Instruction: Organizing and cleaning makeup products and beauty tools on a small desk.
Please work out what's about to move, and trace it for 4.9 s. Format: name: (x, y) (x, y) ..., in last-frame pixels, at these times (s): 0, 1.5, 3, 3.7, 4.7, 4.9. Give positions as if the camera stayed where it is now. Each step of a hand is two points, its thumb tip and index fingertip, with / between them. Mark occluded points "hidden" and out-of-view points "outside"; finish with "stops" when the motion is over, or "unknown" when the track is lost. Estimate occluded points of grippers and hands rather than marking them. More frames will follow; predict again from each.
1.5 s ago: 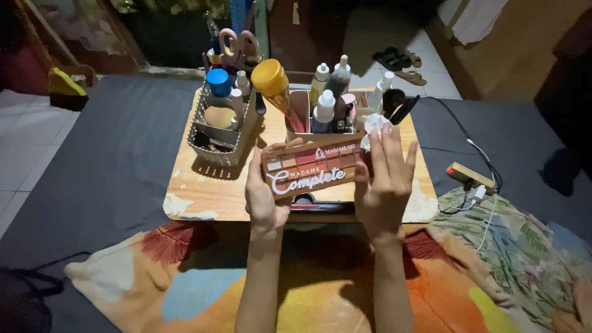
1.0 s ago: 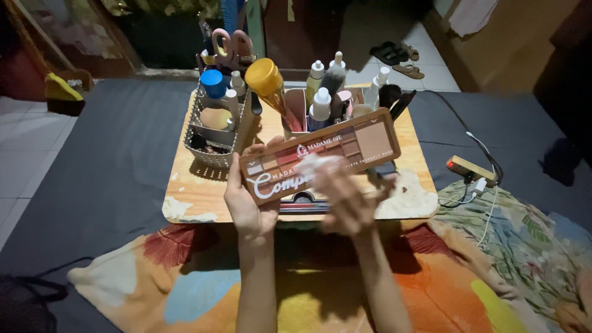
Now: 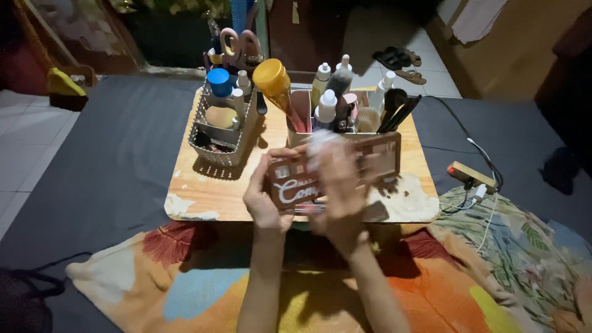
brown eyeshadow palette: (333, 170) (335, 162) (296, 192) (321, 53) (307, 66) (309, 77)
crumpled white tissue: (322, 144) (273, 165) hidden (330, 178) stops
bottle with large yellow cap: (274, 85) (274, 85) (274, 85) (274, 85) (278, 74) (285, 65)
left hand: (260, 159)/(286, 155) (254, 155)/(279, 148) (220, 166)/(252, 162) (279, 149)/(281, 137) (287, 91)/(260, 59) (283, 92)/(267, 57)
right hand: (308, 200)/(328, 151) (274, 227)/(284, 169) (279, 210)/(282, 157) (308, 42)/(330, 11) (301, 96)/(314, 55) (301, 106)/(317, 68)

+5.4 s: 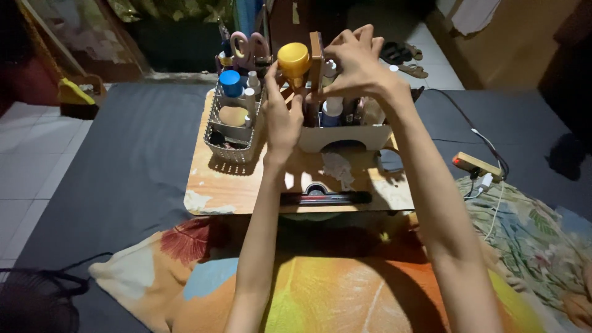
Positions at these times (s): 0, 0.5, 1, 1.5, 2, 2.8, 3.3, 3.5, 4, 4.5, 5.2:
gray perforated basket: (233, 130) (233, 130) (229, 130) (245, 133) (248, 135) (249, 127) (249, 127) (249, 127) (249, 127) (249, 127) (242, 129)
left hand: (299, 92)/(276, 58) (249, 90)/(225, 70) (252, 149)/(192, 116) (268, 156)/(214, 115) (275, 156)/(221, 119) (373, 103)/(366, 100) (369, 101)/(371, 93) (377, 106)/(369, 96) (380, 110)/(387, 102) (381, 116)/(399, 92) (228, 125)/(230, 122)
right hand: (315, 109)/(326, 59) (283, 102)/(282, 43) (394, 136)/(409, 121) (367, 139)/(379, 136) (349, 137)/(363, 114) (389, 125)/(393, 121) (384, 131)/(387, 119) (388, 130)/(391, 118) (389, 132)/(394, 119) (386, 128)/(390, 116) (260, 168)/(254, 150)

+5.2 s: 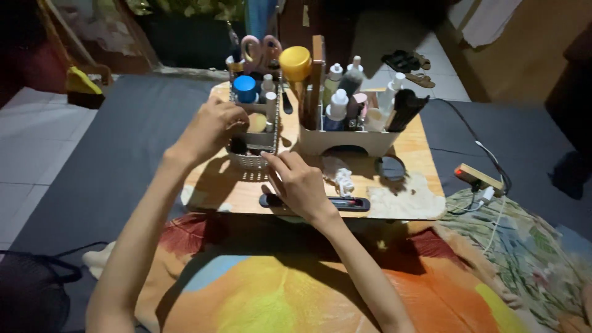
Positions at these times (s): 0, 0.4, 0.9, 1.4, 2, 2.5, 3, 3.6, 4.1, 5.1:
crumpled white tissue: (339, 176) (339, 176) (339, 176) (339, 176) (338, 175) (356, 155) (379, 147) (372, 144) (337, 160) (340, 152)
pink tweezers: hidden hidden hidden (191, 28) (312, 128) (356, 152) (360, 165) (331, 142) (355, 154) (310, 167)
left hand: (241, 128)/(243, 125) (223, 76)/(220, 62) (228, 78)/(224, 74) (174, 17)/(180, 15) (304, 146)/(296, 147) (340, 169)/(326, 158) (350, 178)/(335, 172) (330, 167)/(315, 163) (338, 181)/(329, 167) (308, 170)/(298, 163)
right hand: (270, 172)/(266, 154) (264, 172)/(259, 157) (267, 175)/(259, 157) (280, 175)/(273, 150) (342, 181)/(343, 171) (352, 158)/(348, 150) (383, 154)/(375, 150) (373, 152)/(378, 135) (354, 164)/(346, 161) (355, 162)/(350, 156)

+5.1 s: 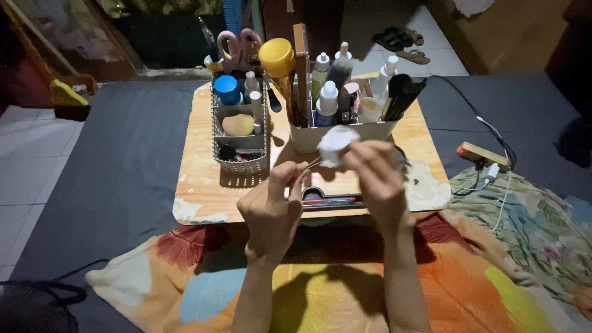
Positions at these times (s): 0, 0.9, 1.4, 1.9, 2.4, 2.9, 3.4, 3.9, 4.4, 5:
crumpled white tissue: (337, 145) (378, 136) (353, 162) (389, 142) (341, 152) (390, 142) (351, 145) (326, 173) stops
pink tweezers: (306, 168) (318, 162) (324, 166) (298, 156) (344, 151) (327, 152) (351, 169) (245, 136) hidden hidden
left hand: (304, 172)/(292, 166) (294, 171)/(276, 170) (303, 174)/(286, 169) (279, 170)/(261, 169) (328, 175)/(311, 166) (317, 169)/(319, 153) (345, 178)/(346, 170) (221, 143)/(222, 138) (182, 73)/(176, 74) (202, 55)/(199, 53)
right hand: (354, 157)/(348, 151) (386, 158)/(385, 130) (362, 159)/(363, 149) (415, 139)/(402, 134) (334, 169)/(334, 160) (383, 151)/(396, 125) (355, 159)/(353, 139) (331, 175)/(332, 160) stops

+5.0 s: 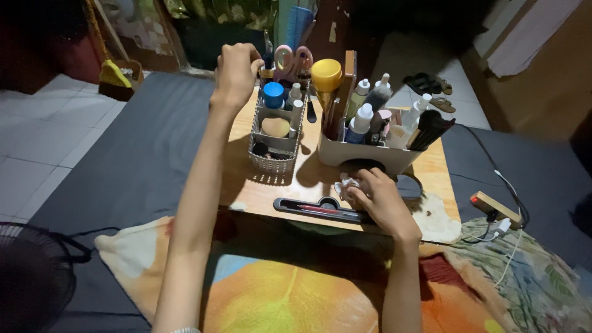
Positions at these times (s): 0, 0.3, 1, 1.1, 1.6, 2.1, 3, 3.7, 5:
left hand: (262, 61)/(259, 59) (258, 51)/(251, 35) (263, 60)/(263, 46) (262, 60)/(262, 47) (261, 59)/(261, 47) (256, 70)/(260, 48) (263, 28)/(263, 9) (259, 7)/outside (267, 29)/(265, 20)

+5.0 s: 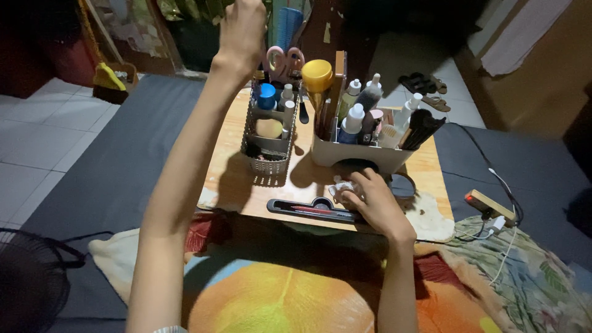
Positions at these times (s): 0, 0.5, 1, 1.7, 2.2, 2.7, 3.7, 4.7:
crumpled white tissue: (340, 190) (325, 187) (337, 181) stops
black-handled scissors: hidden hidden hidden hidden hidden (276, 62) (278, 21) (290, 32)
left hand: (259, 29)/(257, 20) (269, 59)/(268, 56) (259, 50)/(256, 46) (257, 60)/(262, 59) (267, 72)/(274, 55) (271, 73)/(269, 55) (257, 22)/(268, 1) (273, 80)/(267, 74)
right hand: (344, 194)/(350, 179) (327, 186)/(320, 166) (273, 50)/(272, 51) (292, 77)/(285, 73) (286, 68)/(287, 63) (286, 60)/(290, 52) (298, 15)/(296, 9) (303, 30)/(307, 26)

